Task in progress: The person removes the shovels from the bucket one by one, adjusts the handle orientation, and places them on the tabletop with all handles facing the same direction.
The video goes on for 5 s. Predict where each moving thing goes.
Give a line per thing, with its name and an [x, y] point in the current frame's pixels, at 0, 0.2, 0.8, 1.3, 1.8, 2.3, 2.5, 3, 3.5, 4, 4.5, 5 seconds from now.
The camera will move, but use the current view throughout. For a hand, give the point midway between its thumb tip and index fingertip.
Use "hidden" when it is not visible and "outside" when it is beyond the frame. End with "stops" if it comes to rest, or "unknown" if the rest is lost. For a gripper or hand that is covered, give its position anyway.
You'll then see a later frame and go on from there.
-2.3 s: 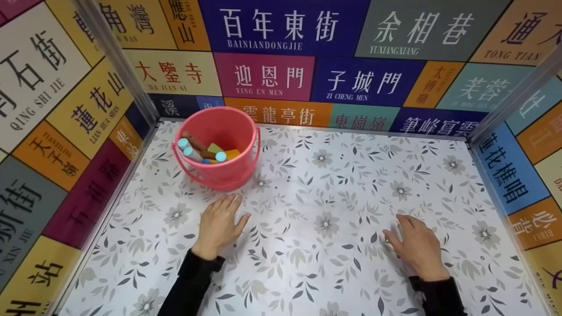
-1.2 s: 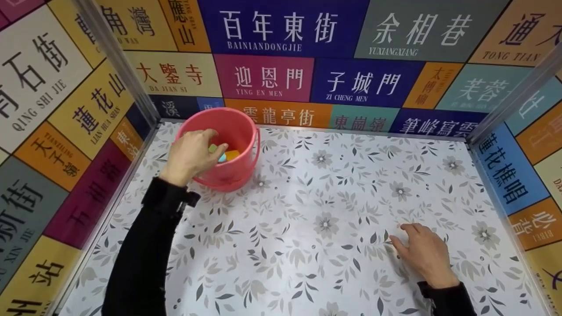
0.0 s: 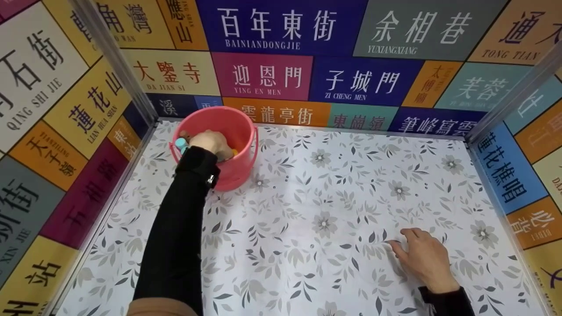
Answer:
light blue trowel: hidden hidden hidden hidden hidden hidden hidden [202, 157] [201, 150] [213, 137] [234, 135] [271, 147]
left hand: [232, 152] [232, 153] [232, 156] [231, 156] [228, 155] [221, 152] [215, 152] [206, 145] [200, 135] [203, 128] [221, 134] [257, 156]
right hand: [401, 233] [401, 233] [402, 234] [402, 234] [402, 234] [401, 233] [401, 233] [402, 232] [402, 233] [402, 233] [403, 230] [393, 217]

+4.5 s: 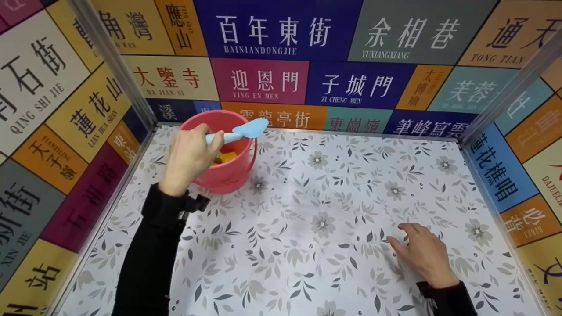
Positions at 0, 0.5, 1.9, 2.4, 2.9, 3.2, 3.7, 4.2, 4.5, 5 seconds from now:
light blue trowel: [234, 136] [269, 148] [326, 197] [331, 209] [333, 207] [343, 207] [377, 204] [418, 209] [433, 213] [440, 216]
left hand: [221, 135] [257, 157] [322, 205] [331, 224] [334, 222] [336, 222] [292, 204] [257, 200] [247, 203] [245, 205]
right hand: [399, 229] [389, 216] [330, 203] [330, 208] [333, 204] [343, 199] [377, 202] [420, 210] [436, 215] [446, 219]

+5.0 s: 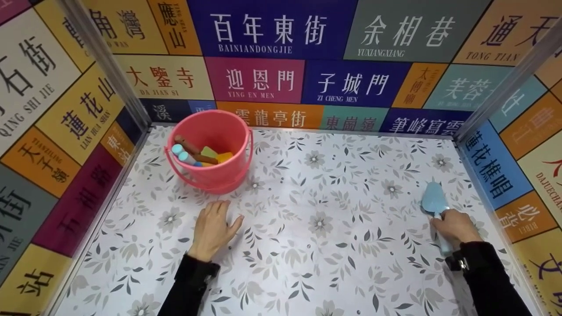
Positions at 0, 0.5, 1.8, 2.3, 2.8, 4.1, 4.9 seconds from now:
left hand: [242, 205] [242, 207] [244, 208] [243, 199] [236, 180] [217, 142] [217, 156]
right hand: [442, 217] [442, 219] [442, 216] [431, 203] [401, 213] [383, 236] [384, 240]

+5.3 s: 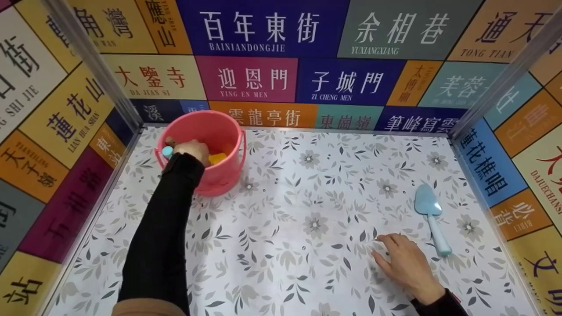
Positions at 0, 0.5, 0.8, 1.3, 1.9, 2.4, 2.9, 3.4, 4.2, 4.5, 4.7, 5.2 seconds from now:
yellow shovel with wooden handle: [217, 158] [217, 158] [218, 158] [217, 158] [211, 158] [204, 155] [192, 154] [196, 154] [250, 190] [270, 205] [278, 209] [279, 201]
left hand: [210, 159] [210, 158] [212, 158] [212, 156] [204, 154] [199, 154] [189, 160] [195, 157] [237, 193] [259, 210] [267, 215] [270, 208]
right hand: [381, 242] [380, 242] [380, 242] [380, 243] [381, 242] [381, 242] [382, 241] [381, 239] [380, 236] [376, 236] [372, 235] [365, 233]

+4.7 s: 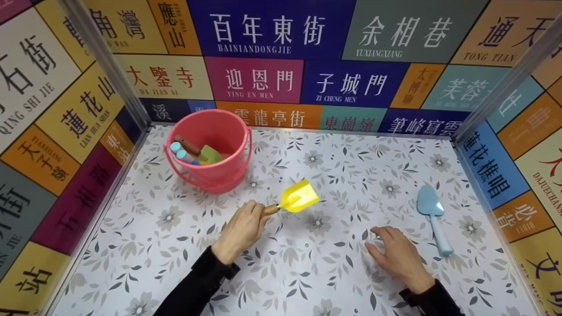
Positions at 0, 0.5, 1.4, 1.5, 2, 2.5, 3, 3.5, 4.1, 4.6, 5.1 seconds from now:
yellow shovel with wooden handle: [282, 205] [283, 198] [323, 201] [326, 201] [332, 204] [335, 205] [339, 202] [352, 205] [385, 209] stops
left hand: [272, 211] [275, 205] [313, 202] [316, 204] [321, 204] [326, 207] [326, 206] [309, 212] [268, 233] [257, 241] [257, 244]
right hand: [375, 233] [368, 231] [337, 211] [334, 210] [328, 199] [331, 200] [337, 197] [350, 205] [388, 215] stops

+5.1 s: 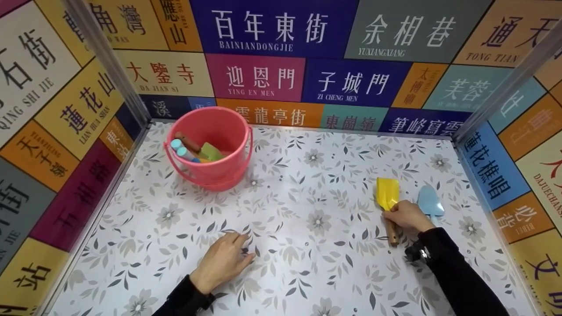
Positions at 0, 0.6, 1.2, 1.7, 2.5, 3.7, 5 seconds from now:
left hand: [257, 242] [256, 243] [256, 243] [255, 244] [253, 241] [247, 205] [189, 117]
right hand: [392, 214] [397, 213] [395, 214] [397, 215] [402, 210] [377, 230] [373, 238]

